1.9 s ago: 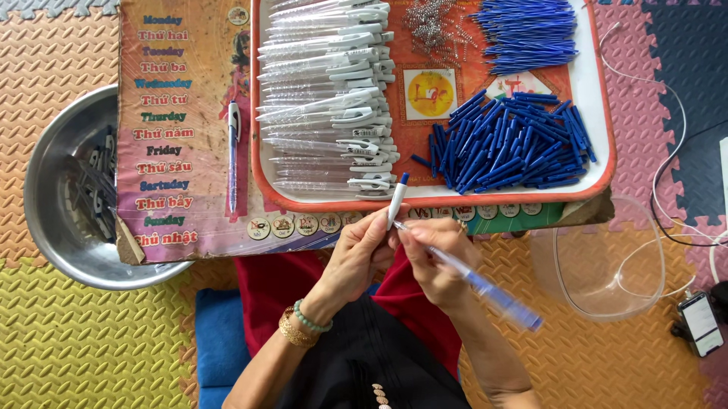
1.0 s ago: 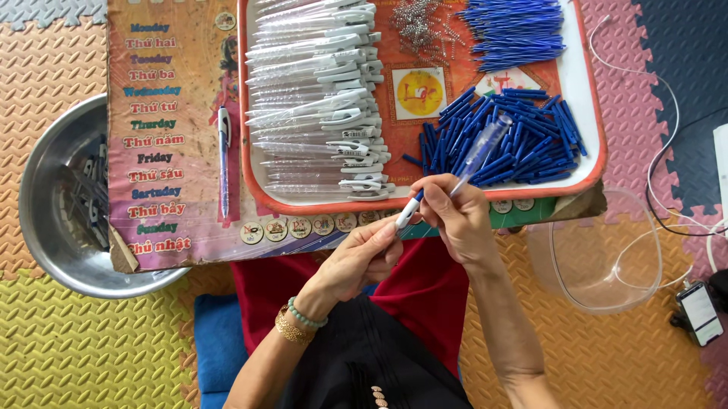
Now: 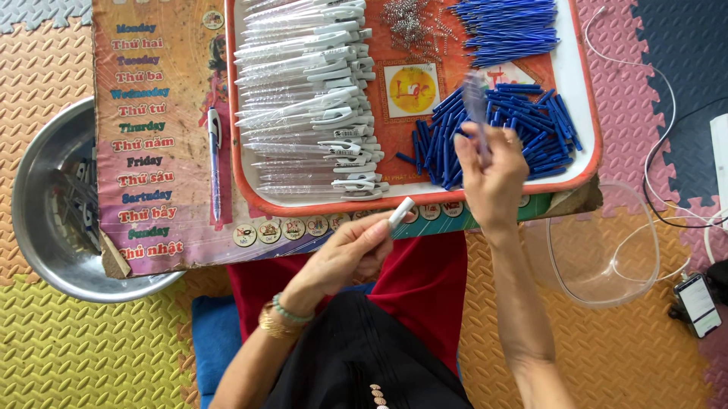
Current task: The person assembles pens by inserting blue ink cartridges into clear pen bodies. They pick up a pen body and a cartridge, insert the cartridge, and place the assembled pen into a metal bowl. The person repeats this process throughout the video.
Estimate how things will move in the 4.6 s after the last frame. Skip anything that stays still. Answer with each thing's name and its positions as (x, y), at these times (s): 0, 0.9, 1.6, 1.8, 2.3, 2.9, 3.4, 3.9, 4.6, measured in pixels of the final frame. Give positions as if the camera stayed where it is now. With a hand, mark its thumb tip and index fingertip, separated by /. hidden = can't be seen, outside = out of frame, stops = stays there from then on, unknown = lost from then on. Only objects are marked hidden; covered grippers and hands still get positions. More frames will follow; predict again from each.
clear pen with blue end: (478, 119) (447, 168) (503, 119) (522, 77) (450, 26) (452, 46) (578, 196) (523, 235) (464, 239)
clear pen body with white clip: (395, 219) hidden (376, 140) (375, 105) (373, 22) hidden hidden hidden hidden
clear pen body with white clip: (215, 162) (215, 162) (215, 162) (215, 162) (215, 162) (215, 162) (215, 162) (202, 194) (355, 242)
left hand: (386, 226)/(410, 211) (373, 189)/(376, 188) (365, 143)/(370, 139) (368, 81)/(366, 91) (370, 12)/(378, 19) (301, 33)/(323, 18) (210, 148)/(193, 133) (226, 193)/(240, 166) (367, 244)/(379, 216)
right hand: (464, 137)/(468, 129) (418, 174)/(400, 170) (465, 129)/(446, 125) (482, 95)/(469, 106) (450, 56)/(440, 59) (444, 66)/(437, 55) (562, 195)/(509, 197) (464, 224)/(458, 229) (387, 235)/(396, 231)

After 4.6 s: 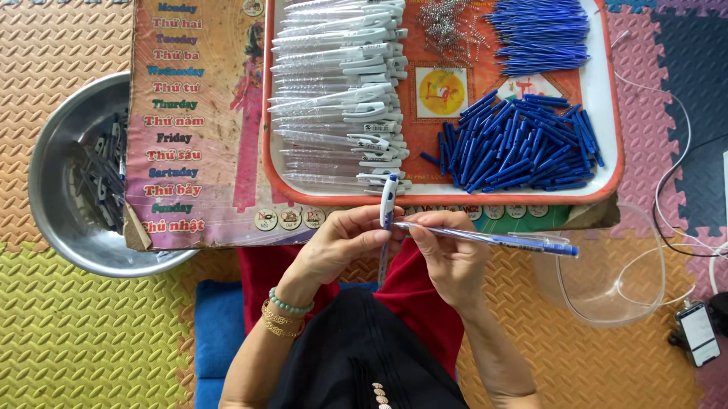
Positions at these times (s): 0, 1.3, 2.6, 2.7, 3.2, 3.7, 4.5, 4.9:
clear pen with blue end: (487, 237) (476, 283) (478, 242) (478, 241) (480, 242) (454, 277) (471, 264) (454, 278)
clear pen body with white clip: (386, 227) (400, 240) (387, 220) (387, 219) (392, 212) (394, 207) stops
short blue pen plunger: (394, 178) (421, 187) (405, 175) (406, 174) (407, 176) (409, 173) stops
left hand: (388, 235)/(400, 210) (404, 245)/(410, 208) (382, 210)/(403, 203) (382, 213)/(403, 202) (386, 219)/(396, 200) (389, 216)/(399, 199) (393, 216)/(400, 200) (388, 209)/(399, 195)
right hand: (410, 227)/(419, 224) (424, 232)/(429, 232) (407, 220)/(416, 218) (407, 218)/(416, 218) (412, 218)/(422, 218) (404, 230)/(411, 229) (410, 220)/(419, 221) (402, 233)/(405, 232)

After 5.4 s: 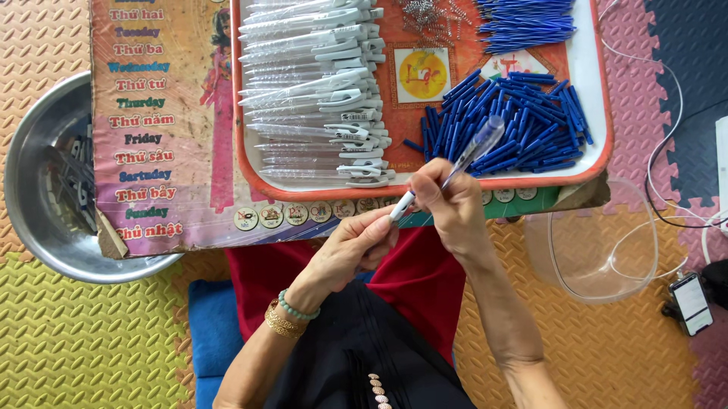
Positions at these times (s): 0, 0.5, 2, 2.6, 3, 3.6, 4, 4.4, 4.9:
clear pen with blue end: (469, 157) (478, 89) (556, 103) (574, 8) (597, 24) (430, 70) (437, 65) (523, 128) (497, 232)
clear pen body with white clip: (395, 216) (387, 214) (353, 96) outside outside (309, 46) hidden hidden hidden
thin blue ink cartridge: hidden hidden (458, 129) (519, 42) (524, 62) stops
left hand: (386, 219)/(405, 202) (380, 216)/(400, 200) (349, 128)/(352, 102) (376, 8)/(377, 29) (396, 17)/(390, 21) (306, 57)/(306, 37) (332, 67)/(327, 17) (194, 45)/outside (133, 221)/(125, 221)
right hand: (412, 174)/(405, 188) (455, 115)/(446, 124) (504, 128)/(497, 126) (551, 28)/(543, 31) (579, 36)/(571, 28) (447, 70)/(433, 65) (448, 76)/(440, 58) (496, 132)/(483, 125) (470, 241)/(458, 233)

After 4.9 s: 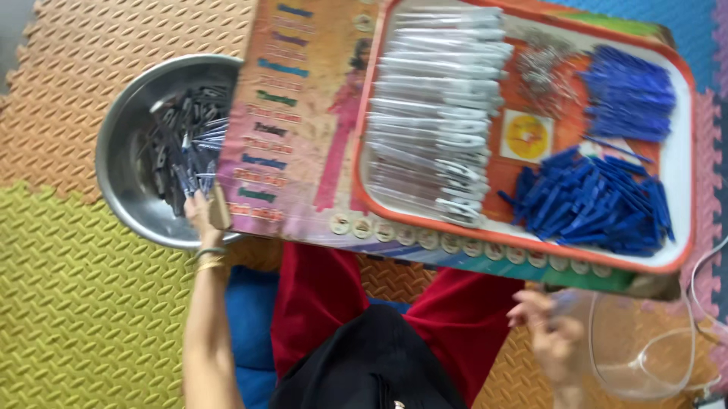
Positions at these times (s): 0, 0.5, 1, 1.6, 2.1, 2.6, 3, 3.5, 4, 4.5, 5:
clear pen with blue end: (557, 307) (515, 304) (525, 306) (527, 308) (530, 301) (521, 298) (516, 302) (509, 303) (507, 299) (490, 284) (551, 294)
bunch of assembled pens: hidden hidden (214, 186) (215, 176) (175, 173) (154, 119) (311, 115) (336, 125) (337, 132) stops
clear pen with white clip and blue button: hidden hidden hidden hidden hidden hidden hidden hidden (306, 96) (419, 241) (439, 311)
left hand: (212, 189)/(204, 187) (231, 193)/(179, 190) (240, 190)/(194, 197) (231, 193)/(213, 196) (187, 190)/(195, 196) (178, 150)/(176, 146) (305, 139)/(299, 136) (347, 129)/(313, 132) (333, 109)/(296, 133) (434, 240)/(462, 245) (428, 312)/(447, 303)
right hand: (526, 307)/(515, 296) (500, 309)/(491, 307) (504, 310)/(498, 312) (508, 307)/(502, 309) (510, 304)/(503, 307) (506, 304)/(498, 302) (502, 309)/(494, 307) (497, 309)/(488, 307) (497, 308)/(490, 305) (456, 288)/(442, 265) (512, 294)/(492, 289)

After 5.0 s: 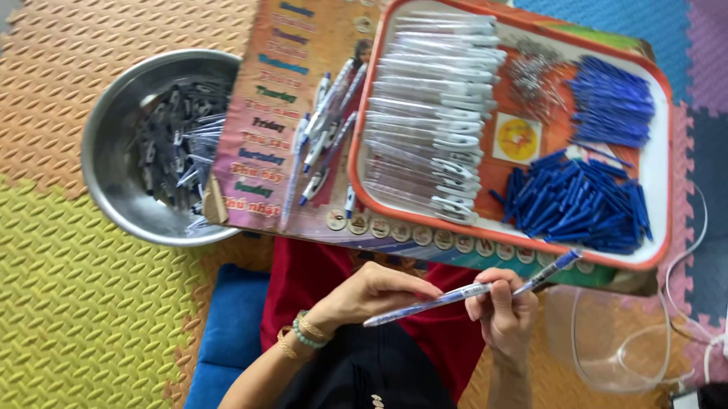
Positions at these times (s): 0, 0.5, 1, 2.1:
clear pen with blue end: (535, 282) (535, 265) (535, 295) (530, 309)
clear pen with white clip and blue button: (430, 303) (450, 276) (435, 243) (446, 247)
left hand: (420, 305)/(438, 295) (438, 277)/(452, 268) (426, 247)/(441, 239) (436, 246)/(456, 242)
right hand: (498, 284)/(479, 280) (508, 270)/(479, 256) (475, 266)/(482, 268) (467, 263)/(476, 267)

